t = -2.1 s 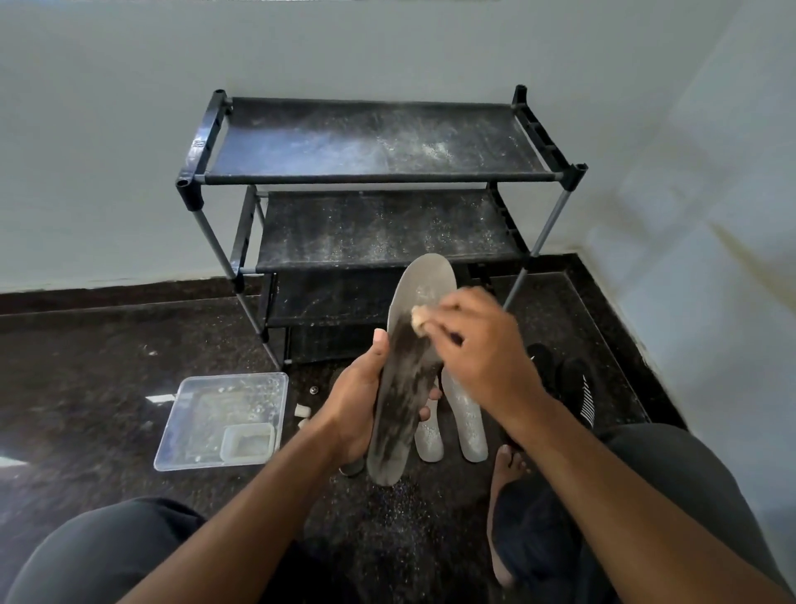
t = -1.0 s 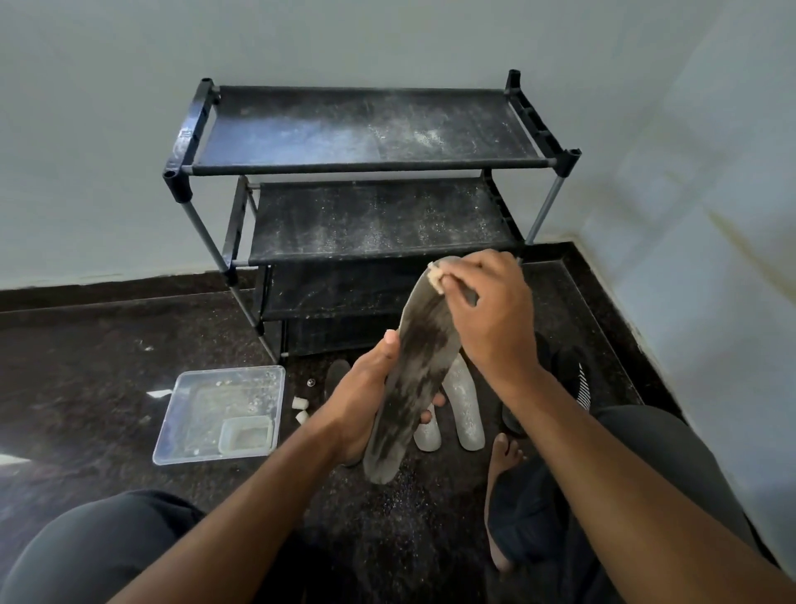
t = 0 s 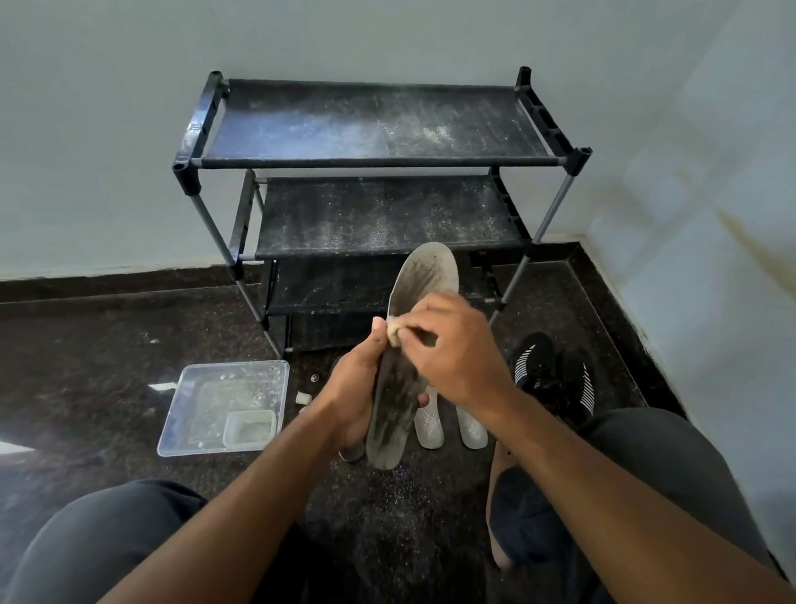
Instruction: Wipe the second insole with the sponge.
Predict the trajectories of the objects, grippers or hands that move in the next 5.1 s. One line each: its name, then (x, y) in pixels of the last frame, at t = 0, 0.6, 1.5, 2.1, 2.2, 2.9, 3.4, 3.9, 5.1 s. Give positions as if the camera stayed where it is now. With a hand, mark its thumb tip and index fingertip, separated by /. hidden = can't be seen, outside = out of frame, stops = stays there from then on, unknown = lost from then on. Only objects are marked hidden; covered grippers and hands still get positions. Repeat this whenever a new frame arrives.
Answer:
gray insole: (400, 361) (410, 355) (370, 301) (395, 297) (388, 304) (389, 340) (374, 302) (343, 293) (327, 283)
small beige sponge: (394, 331) (406, 298) (370, 350) (384, 313) (366, 347) (375, 316) (355, 355) (352, 385) (334, 380)
left hand: (384, 316)/(436, 342) (386, 314)/(436, 334) (331, 287)/(393, 295) (368, 295)/(421, 306) (358, 293)/(414, 307) (368, 300)/(419, 314) (337, 284)/(408, 303) (306, 283)/(385, 292) (291, 276)/(370, 277)
right hand: (405, 319)/(400, 318) (414, 305)/(409, 296) (380, 346)/(375, 339) (391, 315)/(390, 308) (373, 347)/(371, 351) (387, 321)/(385, 313) (361, 357)/(360, 356) (364, 380)/(359, 378) (336, 381)/(334, 375)

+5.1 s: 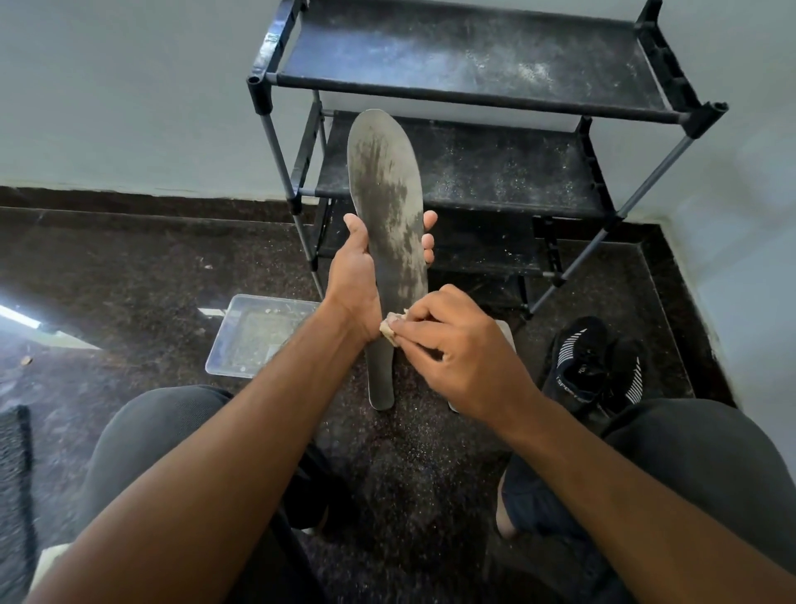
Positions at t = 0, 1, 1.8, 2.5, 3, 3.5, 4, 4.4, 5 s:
gray insole: (392, 227) (393, 224) (408, 234) (415, 242) (435, 252) (449, 263) (440, 270) (438, 266) (431, 249)
small beige sponge: (391, 328) (397, 325) (413, 331) (416, 310) (419, 299) (448, 280) (432, 304) (441, 294) (441, 291)
left hand: (356, 214)/(439, 226) (357, 213)/(436, 224) (373, 223)/(457, 238) (379, 227)/(457, 251) (399, 231)/(474, 267) (419, 251)/(469, 269) (410, 246)/(461, 269) (407, 243)/(459, 269) (394, 232)/(455, 255)
right hand: (393, 329)/(391, 323) (400, 325)/(404, 327) (419, 329)/(416, 326) (423, 311)/(419, 304) (426, 309)/(423, 295) (458, 280)/(461, 285) (439, 303)/(443, 307) (450, 291)/(453, 296) (442, 288)/(446, 299)

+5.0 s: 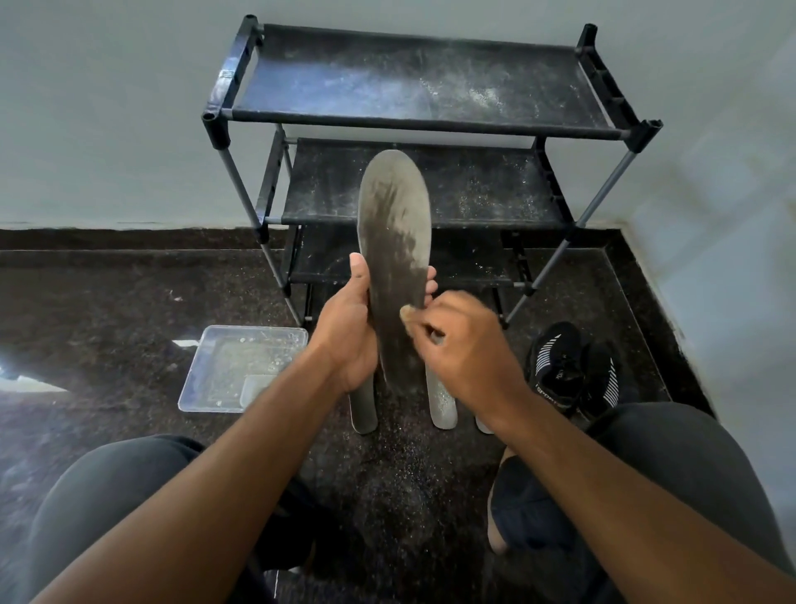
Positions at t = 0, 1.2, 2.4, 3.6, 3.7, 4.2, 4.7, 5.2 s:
gray insole: (397, 271) (371, 269) (380, 281) (421, 338) (427, 332) (427, 330) (408, 310) (414, 321)
small beige sponge: (408, 314) (395, 350) (385, 377) (410, 316) (420, 304) (421, 298) (391, 346) (419, 301)
left hand: (358, 258)/(421, 276) (333, 258)/(399, 265) (345, 265)/(406, 275) (407, 295)/(449, 310) (411, 298)/(452, 310) (415, 302)/(456, 312) (400, 294)/(439, 301) (399, 290)/(440, 293)
right hand: (409, 311)/(414, 321) (397, 344)/(396, 341) (384, 368)/(391, 381) (417, 313)/(414, 306) (427, 305)/(423, 293) (436, 299)/(428, 291) (399, 344)/(393, 335) (427, 309)/(424, 299)

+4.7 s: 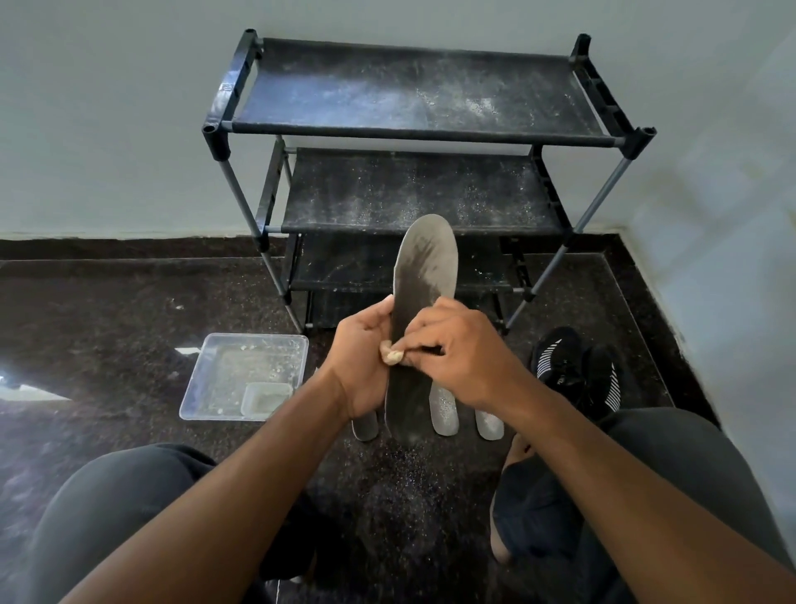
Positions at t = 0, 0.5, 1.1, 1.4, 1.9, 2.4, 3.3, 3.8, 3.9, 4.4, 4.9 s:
gray insole: (407, 318) (413, 328) (400, 318) (408, 330) (411, 323) (402, 324) (404, 337) (416, 329) (411, 333) (420, 337) (417, 342)
small beige sponge: (391, 354) (418, 308) (398, 346) (424, 311) (437, 291) (423, 325) (414, 320) (444, 278) (423, 308) (449, 281) (436, 292)
left hand: (399, 302)/(437, 308) (397, 297)/(438, 301) (373, 288)/(422, 299) (385, 286)/(434, 309) (380, 281)/(433, 306) (375, 282)/(425, 307) (391, 287)/(435, 310) (386, 287)/(434, 311) (389, 291)/(433, 308) (392, 291)/(442, 314) (397, 292)/(441, 311)
right hand: (398, 352)/(392, 342) (426, 316)/(422, 306) (407, 347)/(399, 343) (435, 318)/(430, 321) (453, 297)/(444, 294) (429, 323)/(427, 322) (426, 322)/(421, 321) (455, 290)/(450, 285) (432, 309)/(432, 313) (455, 289)/(452, 280) (441, 299)/(437, 291)

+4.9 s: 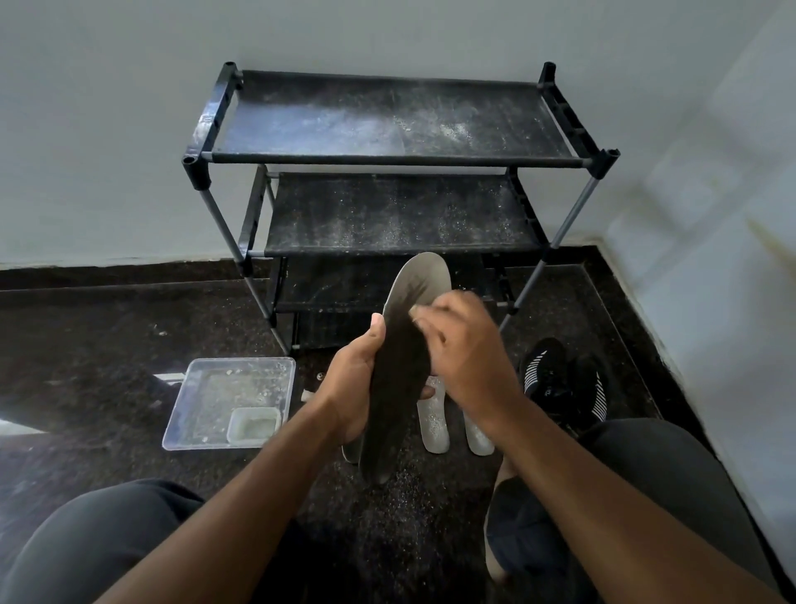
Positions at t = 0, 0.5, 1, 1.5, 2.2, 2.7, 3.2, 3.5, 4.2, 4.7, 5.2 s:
gray insole: (400, 364) (404, 364) (405, 371) (390, 372) (396, 378) (395, 385) (396, 380) (414, 387) (414, 384) (411, 387) (402, 390)
small beige sponge: (417, 314) (419, 305) (428, 298) (388, 324) (401, 314) (384, 330) (379, 335) (418, 297) (430, 285) (433, 286) (402, 306)
left hand: (378, 315)/(423, 332) (376, 320)/(423, 330) (379, 327)/(430, 333) (376, 327)/(417, 328) (382, 318)/(427, 329) (384, 325)/(427, 328) (378, 320)/(423, 324) (400, 326)/(440, 338) stops
right hand: (422, 320)/(418, 312) (426, 312)/(424, 300) (432, 304)/(432, 299) (395, 327)/(395, 324) (411, 317)/(408, 310) (392, 331)/(390, 325) (389, 331)/(387, 331) (430, 301)/(427, 294) (438, 292)/(438, 286) (440, 292)/(442, 290) (414, 308)/(412, 303)

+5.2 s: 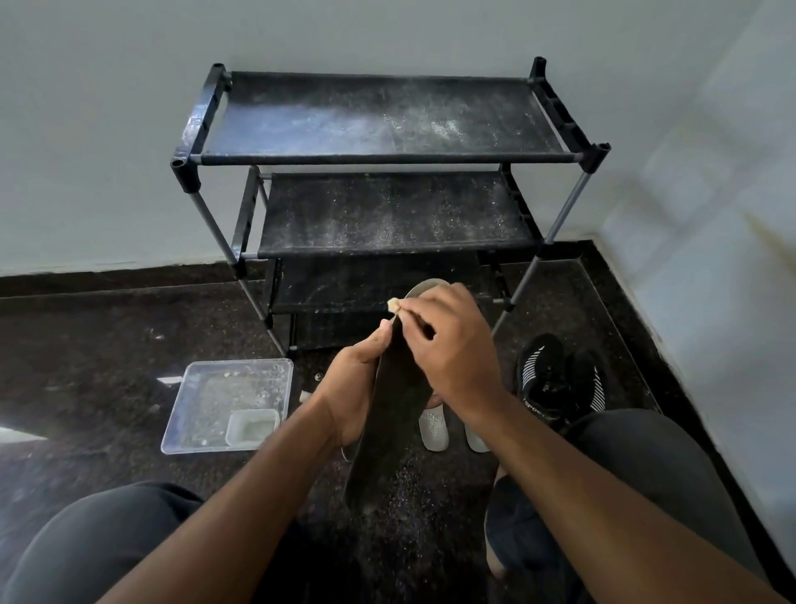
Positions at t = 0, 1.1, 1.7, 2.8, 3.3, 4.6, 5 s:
gray insole: (397, 389) (400, 389) (397, 383) (395, 383) (387, 380) (380, 373) (381, 376)
small beige sponge: (394, 305) (425, 282) (413, 295) (432, 287) (422, 309) (413, 321) (413, 322)
left hand: (392, 322)/(432, 331) (389, 320)/(432, 331) (381, 318)/(427, 332) (378, 315)/(423, 333) (378, 312)/(422, 325) (362, 306)/(410, 324) (362, 307)/(412, 327)
right hand: (407, 306)/(404, 302) (436, 287)/(434, 285) (428, 300)/(426, 294) (441, 293)/(441, 288) (435, 312)/(430, 311) (426, 316)/(422, 319) (425, 320)/(420, 323)

